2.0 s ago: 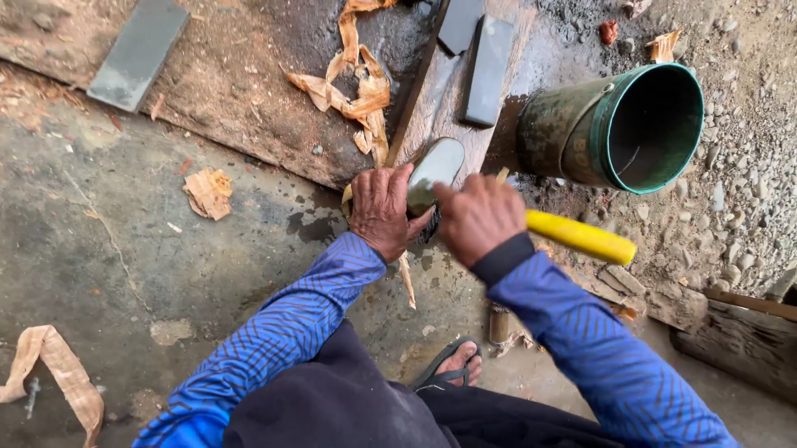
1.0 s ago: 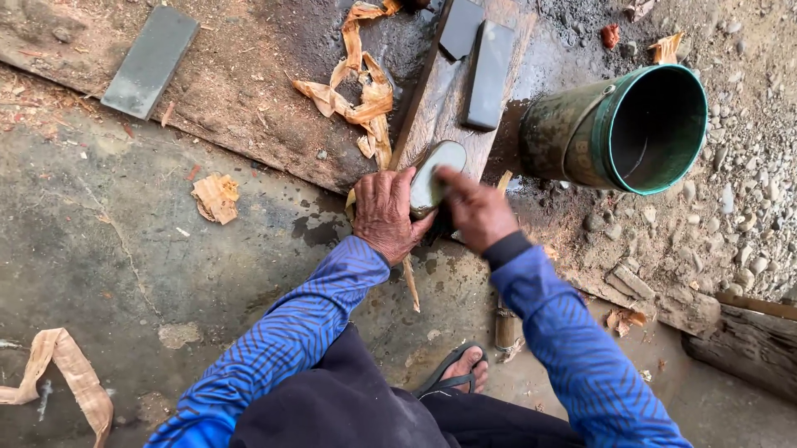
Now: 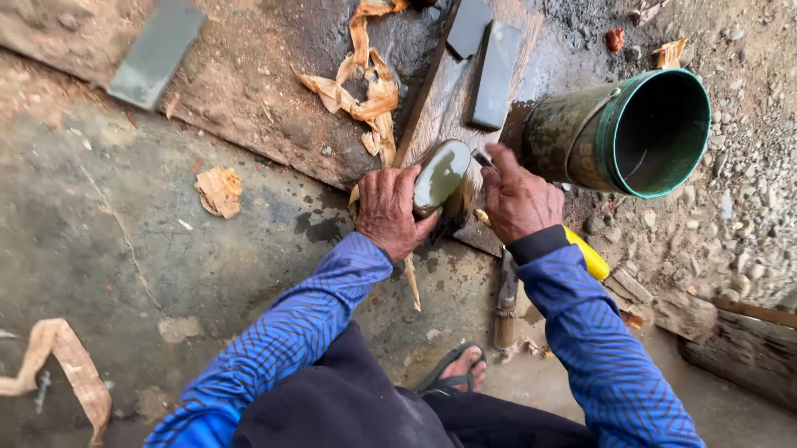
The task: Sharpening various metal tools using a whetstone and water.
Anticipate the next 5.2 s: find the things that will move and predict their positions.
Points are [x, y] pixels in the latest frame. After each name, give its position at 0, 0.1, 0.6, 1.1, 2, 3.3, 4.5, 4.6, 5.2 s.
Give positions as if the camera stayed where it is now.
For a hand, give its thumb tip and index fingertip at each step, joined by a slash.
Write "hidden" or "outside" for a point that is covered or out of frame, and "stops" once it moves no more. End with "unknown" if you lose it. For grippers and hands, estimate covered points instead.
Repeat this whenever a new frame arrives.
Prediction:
yellow-handled narrow chisel: [560, 231] [554, 210] [555, 188] [494, 255] [484, 266] [516, 256] [564, 179] stops
left hand: [434, 213]/[414, 165] [436, 217]/[415, 168] [426, 220]/[411, 172] [473, 240]/[467, 189] [477, 236]/[476, 203] [429, 225]/[407, 179] stops
right hand: [487, 171]/[490, 150] [477, 171]/[473, 155] [472, 186]/[458, 174] [505, 226]/[494, 224] [481, 219]/[474, 220] [447, 198]/[456, 207] [487, 178]/[481, 174] stops

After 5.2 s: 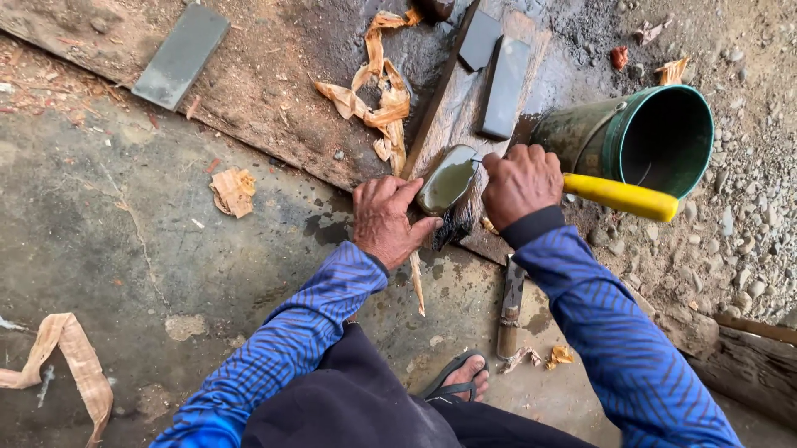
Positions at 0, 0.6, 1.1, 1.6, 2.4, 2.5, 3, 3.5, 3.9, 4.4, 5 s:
yellow-handled narrow chisel: [573, 184] [584, 202] [531, 179] [485, 159] [572, 193] [575, 183] [511, 265] [482, 267] [476, 270] stops
left hand: [436, 225]/[418, 178] [434, 225]/[416, 179] [430, 231]/[420, 178] [429, 227]/[419, 177] [434, 226]/[418, 175] [434, 226]/[418, 175] [434, 235]/[437, 169] [486, 237]/[480, 218] [477, 223]/[474, 224] [477, 222]/[469, 192] [472, 224]/[473, 200]
right hand: [498, 178]/[493, 173] [513, 159]/[504, 157] [494, 183]/[483, 168] [498, 170]/[487, 157] [489, 166]/[477, 161] [493, 169]/[476, 161] [497, 223]/[487, 214] [488, 239]/[476, 236] [482, 238]/[470, 237] [485, 226]/[474, 230] [481, 222]/[471, 233]

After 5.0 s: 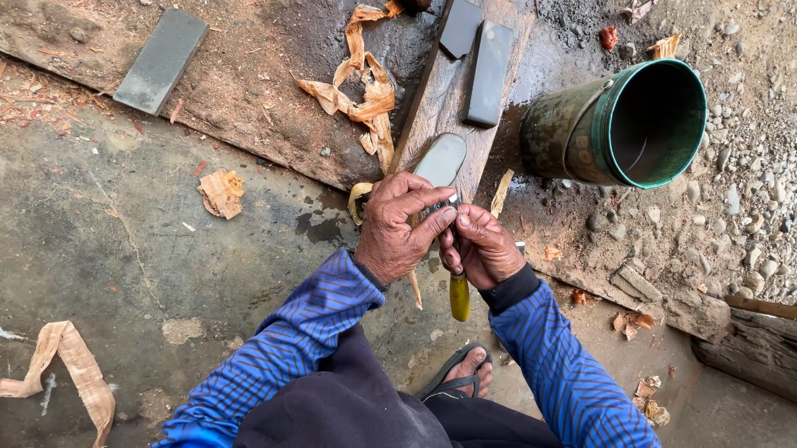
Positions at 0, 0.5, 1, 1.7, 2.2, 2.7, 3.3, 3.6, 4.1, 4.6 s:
yellow-handled narrow chisel: [458, 261] [484, 242] [588, 309] [553, 298] [549, 318] stops
wide chisel with wooden handle: [503, 298] [503, 298] [503, 298] [503, 298] [559, 303] outside [673, 153] [669, 148] [753, 161] outside
oval grey-green whetstone: [438, 164] [438, 164] [438, 164] [438, 164] [438, 164] [447, 168] [422, 133] [410, 62] [399, 74] [387, 86]
long dark grey rectangular whetstone: [489, 73] [489, 73] [489, 73] [489, 73] [489, 73] [489, 73] [489, 73] [489, 73] [489, 73] [463, 113]
left hand: [450, 215]/[449, 191] [447, 210]/[434, 172] [426, 203]/[413, 168] [437, 219]/[425, 168] [423, 231]/[401, 162] [481, 211]/[469, 142] [449, 166]/[428, 97] [427, 98]/[412, 46] [463, 76]/[439, 31] [473, 165]/[454, 93]
right hand: [465, 214]/[456, 225] [472, 185]/[478, 189] [565, 256]/[556, 249] [542, 280]/[566, 271] [497, 292]/[520, 275] [673, 201]/[687, 160] [600, 121]/[596, 124] [591, 122]/[580, 126] [650, 144]/[642, 147] [669, 209]/[651, 186]

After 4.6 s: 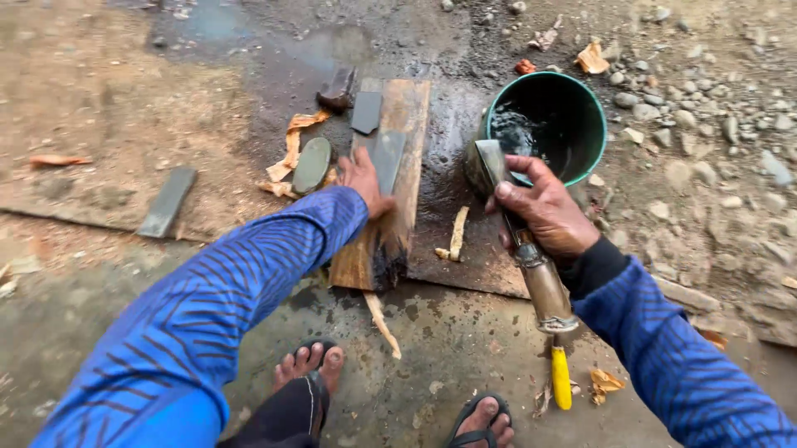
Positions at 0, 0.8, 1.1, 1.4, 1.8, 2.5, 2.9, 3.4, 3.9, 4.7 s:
wide chisel with wooden handle: [523, 239] [463, 287] [404, 252] [359, 238] [356, 239] [399, 233] [387, 242] [385, 234] [393, 229] [399, 227]
long dark grey rectangular whetstone: [386, 165] [359, 188] [359, 188] [359, 188] [359, 188] [389, 201] [404, 205] [406, 213] stops
left hand: [393, 202]/[358, 155] [408, 217]/[430, 211] [375, 202]/[386, 190] [345, 182]/[361, 166] [354, 158]/[356, 171] [368, 215]/[347, 208] [382, 245]/[371, 235] [379, 246]/[367, 246] [377, 242]/[368, 243] [380, 240]/[365, 240]
right hand: [505, 187]/[501, 173] [464, 235]/[427, 234] [424, 229]/[393, 229] [395, 215]/[367, 209] [385, 210]/[361, 214] [384, 197]/[405, 184] [372, 211]/[408, 195] [377, 191]/[398, 190] [383, 188]/[405, 190] [387, 189]/[414, 175]

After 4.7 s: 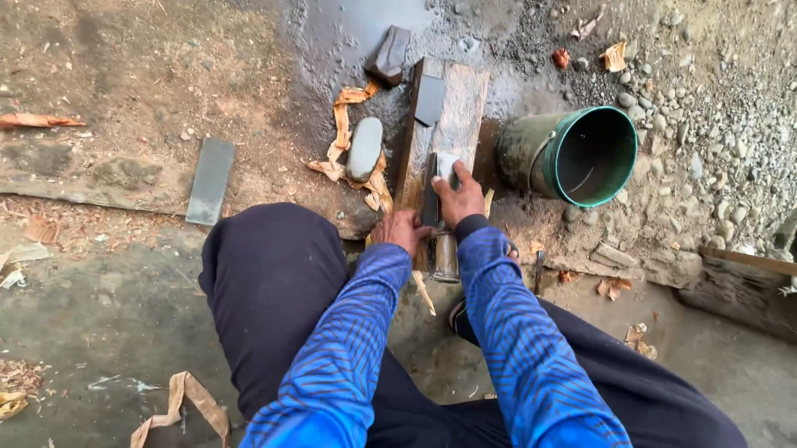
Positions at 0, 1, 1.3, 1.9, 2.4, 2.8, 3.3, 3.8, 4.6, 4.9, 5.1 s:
wide chisel with wooden handle: [446, 220] [442, 230] [439, 229] [434, 273] [439, 213] [444, 215] [447, 221] [439, 247] [436, 275] [430, 289] [440, 227]
right hand: [436, 182]/[458, 165] [433, 194]/[447, 181] [431, 195]/[439, 185] [425, 233]/[447, 212] [432, 183]/[451, 166] [434, 175]/[456, 161] [432, 193]/[462, 174] [427, 222]/[443, 201] [427, 239]/[437, 225] [424, 250]/[434, 233] [432, 189]/[443, 177]

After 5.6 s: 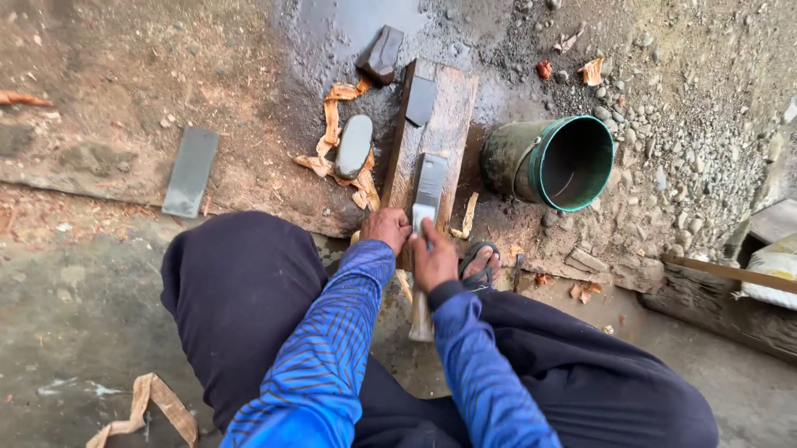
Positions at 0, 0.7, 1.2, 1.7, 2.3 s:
wide chisel with wooden handle: [422, 273] [426, 264] [430, 258] [437, 219] [434, 227]
right hand: [421, 229]/[430, 212] [418, 227]/[430, 210] [422, 223]/[436, 208] [429, 186]/[439, 171] [430, 193]/[439, 178]

